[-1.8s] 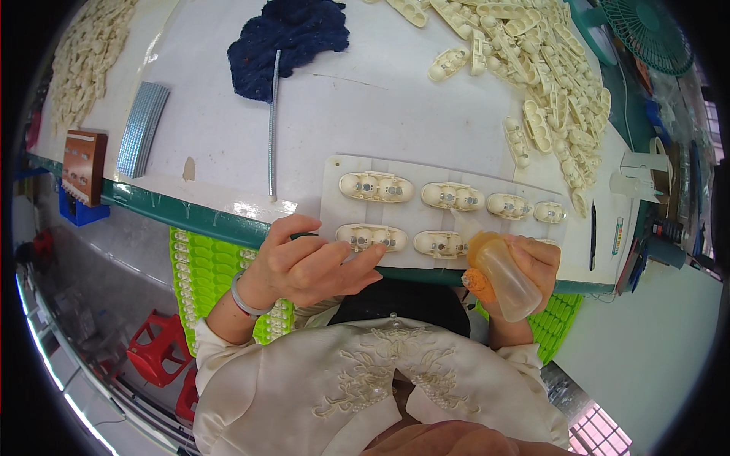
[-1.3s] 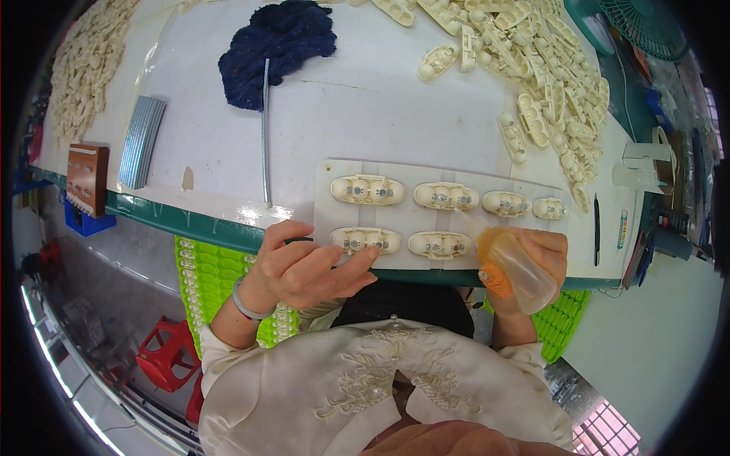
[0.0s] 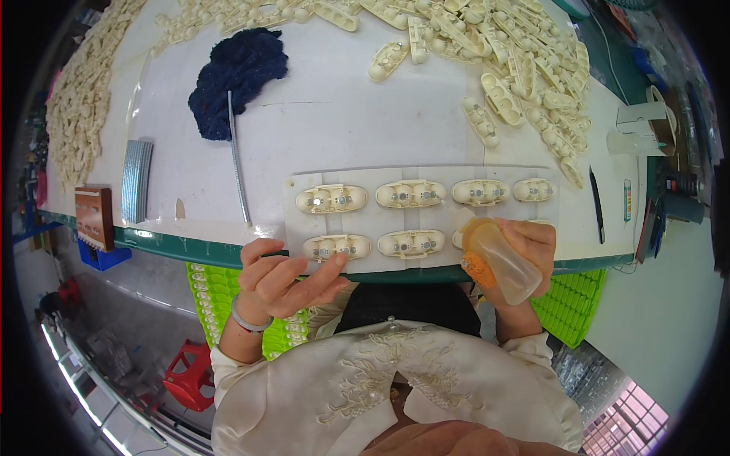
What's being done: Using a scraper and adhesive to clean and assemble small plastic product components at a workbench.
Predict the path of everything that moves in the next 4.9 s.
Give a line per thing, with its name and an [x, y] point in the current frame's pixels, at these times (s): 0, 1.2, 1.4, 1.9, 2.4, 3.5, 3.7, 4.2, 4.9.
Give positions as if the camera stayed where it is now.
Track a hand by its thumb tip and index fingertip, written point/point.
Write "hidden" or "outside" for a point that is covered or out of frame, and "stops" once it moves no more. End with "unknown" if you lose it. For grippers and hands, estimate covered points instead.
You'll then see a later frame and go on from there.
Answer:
translucent glue squeeze bottle: [498, 259] [530, 264] [522, 262] [535, 262] [539, 261] [559, 252] [574, 256] [565, 251] [573, 252]
right hand: [467, 247]/[500, 230] [496, 253]/[532, 235] [490, 249]/[519, 234] [505, 248]/[541, 234] [508, 245]/[544, 234] [530, 236]/[563, 226] [552, 241]/[569, 230] [536, 234]/[565, 227] [550, 232]/[575, 228]

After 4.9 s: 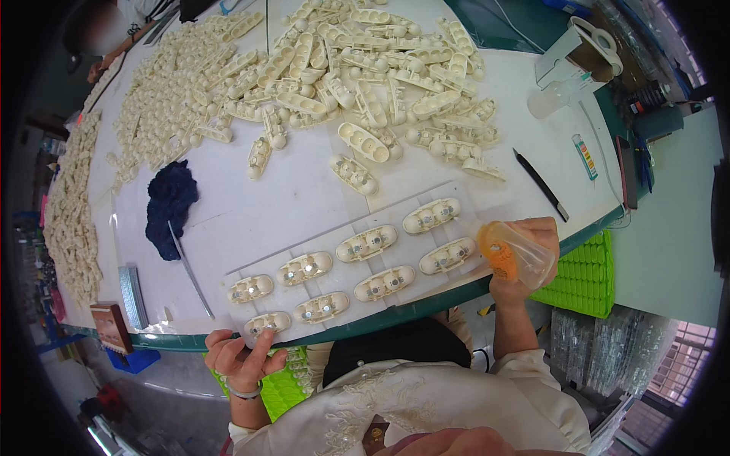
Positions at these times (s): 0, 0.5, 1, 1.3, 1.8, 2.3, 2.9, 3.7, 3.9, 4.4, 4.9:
translucent glue squeeze bottle: [517, 253] [523, 253] [449, 329] [350, 348] [338, 340] [346, 335] [349, 339] [363, 343] [383, 337] [372, 339] [422, 328]
right hand: [483, 242]/[508, 227] [498, 240]/[513, 224] [425, 327]/[447, 306] [336, 346]/[330, 339] [322, 340]/[319, 320] [324, 330]/[319, 314] [331, 336]/[327, 315] [349, 338]/[348, 322] [359, 333]/[360, 318] [353, 329]/[355, 316] [394, 322]/[402, 302]

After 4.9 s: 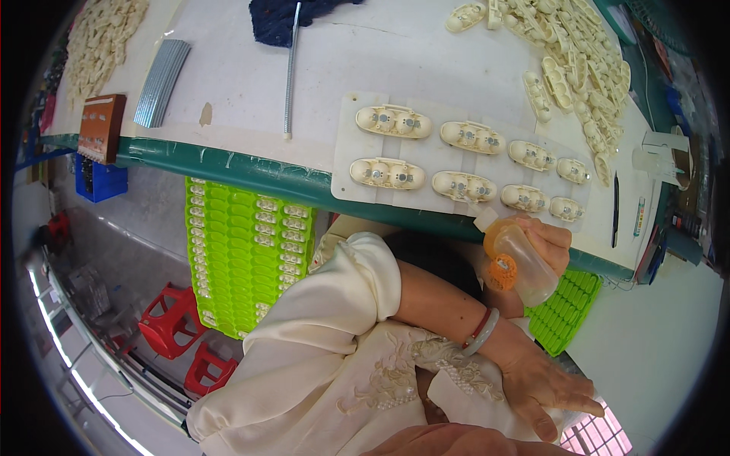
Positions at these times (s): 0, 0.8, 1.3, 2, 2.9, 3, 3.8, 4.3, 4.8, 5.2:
translucent glue squeeze bottle: [520, 260] [523, 262] [522, 258] [536, 261] [535, 258] [532, 257] [555, 265] [549, 265] [549, 265] [566, 274]
left hand: [540, 440]/[597, 405] [554, 436]/[595, 402] [550, 439]/[596, 402] [544, 440]/[600, 401] [562, 424]/[598, 391] [561, 420]/[596, 392] [229, 101]/[185, 87] [238, 99]/[205, 80] [234, 99]/[213, 82] [231, 101]/[212, 85]
right hand: [490, 243]/[516, 228] [488, 249]/[524, 231] [492, 249]/[523, 227] [507, 263]/[535, 230] [519, 252]/[533, 228] [502, 244]/[529, 226] [537, 249]/[559, 241] [524, 249]/[543, 236] [530, 246]/[549, 238] [552, 250]/[567, 251]

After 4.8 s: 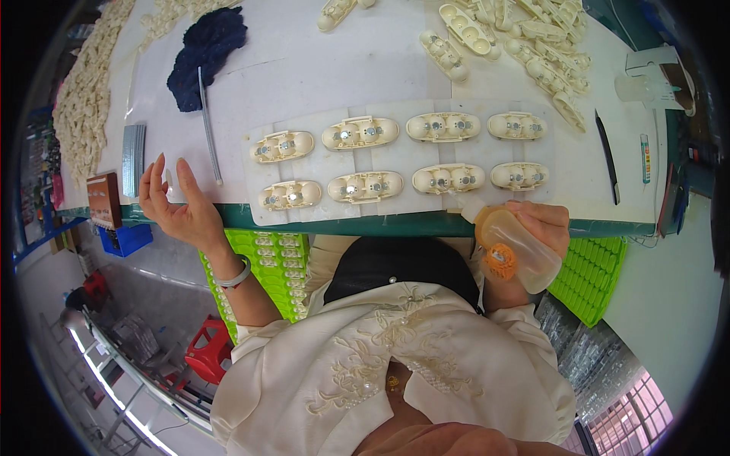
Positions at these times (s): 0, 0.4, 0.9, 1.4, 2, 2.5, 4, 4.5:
translucent glue squeeze bottle: [517, 246] [543, 253] [526, 253] [536, 250] [569, 252] [558, 252] [577, 247] [575, 244]
right hand: [487, 229]/[511, 214] [517, 227]/[541, 225] [519, 228]/[519, 218] [517, 227]/[528, 218] [556, 237]/[574, 225] [539, 231]/[557, 222] [561, 246]/[574, 216] [560, 237]/[572, 213]

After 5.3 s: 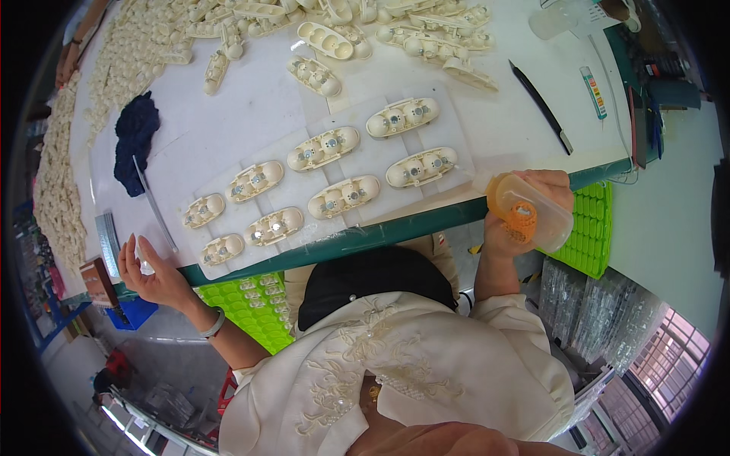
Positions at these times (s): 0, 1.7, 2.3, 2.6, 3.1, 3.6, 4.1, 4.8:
translucent glue squeeze bottle: [529, 211] [596, 65] [596, 61] [594, 68] [596, 70] [575, 63] [584, 81] [584, 81]
cream oval plastic component: [203, 210] [203, 210] [203, 210] [203, 210] [203, 210] [203, 210] [205, 211] [124, 213]
cream oval plastic component: [401, 116] [401, 116] [401, 116] [401, 116] [401, 116] [401, 116] [417, 112] [285, 343]
left hand: [141, 241]/[131, 237] [267, 199]/[262, 171] [201, 270]/[159, 230] [209, 282]/[165, 237] [208, 270]/[170, 239] [179, 264]/[156, 231] [195, 221]/[178, 195] [147, 233]/[130, 207]
right hand: [513, 207]/[516, 178] [580, 64]/[600, 58] [581, 70]/[605, 60] [584, 101]/[625, 85] [579, 77]/[597, 65] [582, 96]/[591, 84] [459, 111]/[440, 81] [334, 316]/[305, 300]

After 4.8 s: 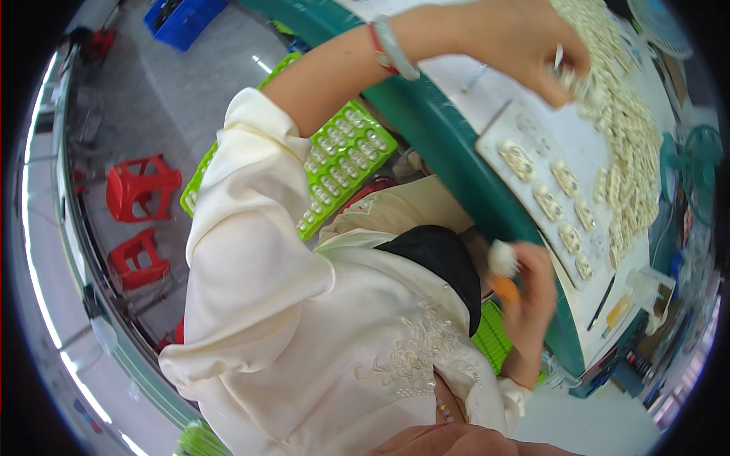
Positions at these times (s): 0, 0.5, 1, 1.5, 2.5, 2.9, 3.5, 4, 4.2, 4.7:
cream oval plastic component: [579, 87] [245, 204] [272, 215] hidden hidden [266, 212] hidden hidden hidden hidden
cream oval plastic component: [503, 259] [309, 169] [302, 172] stops
cream oval plastic component: [516, 160] [516, 160] [516, 160] [516, 160] [313, 96] [275, 220] [281, 204] hidden hidden hidden
cream oval plastic component: [583, 266] [583, 266] [583, 266] [583, 266] [369, 205] [301, 180] stops
cream oval plastic component: [547, 203] [547, 203] [547, 203] [547, 203] [547, 203] [547, 203] [547, 203] [547, 203] [550, 203] [374, 201]
cream oval plastic component: [569, 238] [569, 238] [569, 238] [569, 238] [569, 238] [569, 238] [569, 238] [569, 238] [570, 237] [529, 293]
left hand: [549, 95]/[558, 72] [250, 215]/[245, 206] [280, 219]/[265, 217] [314, 180]/[301, 161] [315, 118]/[310, 96] [280, 228]/[273, 225] [291, 205]/[278, 210] [534, 166]/[525, 147] [544, 203]/[551, 181] [558, 190]/[568, 165]
right hand: [490, 274]/[509, 248] [318, 178]/[325, 168] [333, 188]/[340, 172] [571, 274]/[597, 250] [375, 221]/[379, 199] [301, 191]/[306, 174] [379, 200]/[387, 188] [582, 257]/[599, 242] [570, 258]/[579, 236] [528, 300]/[542, 276]

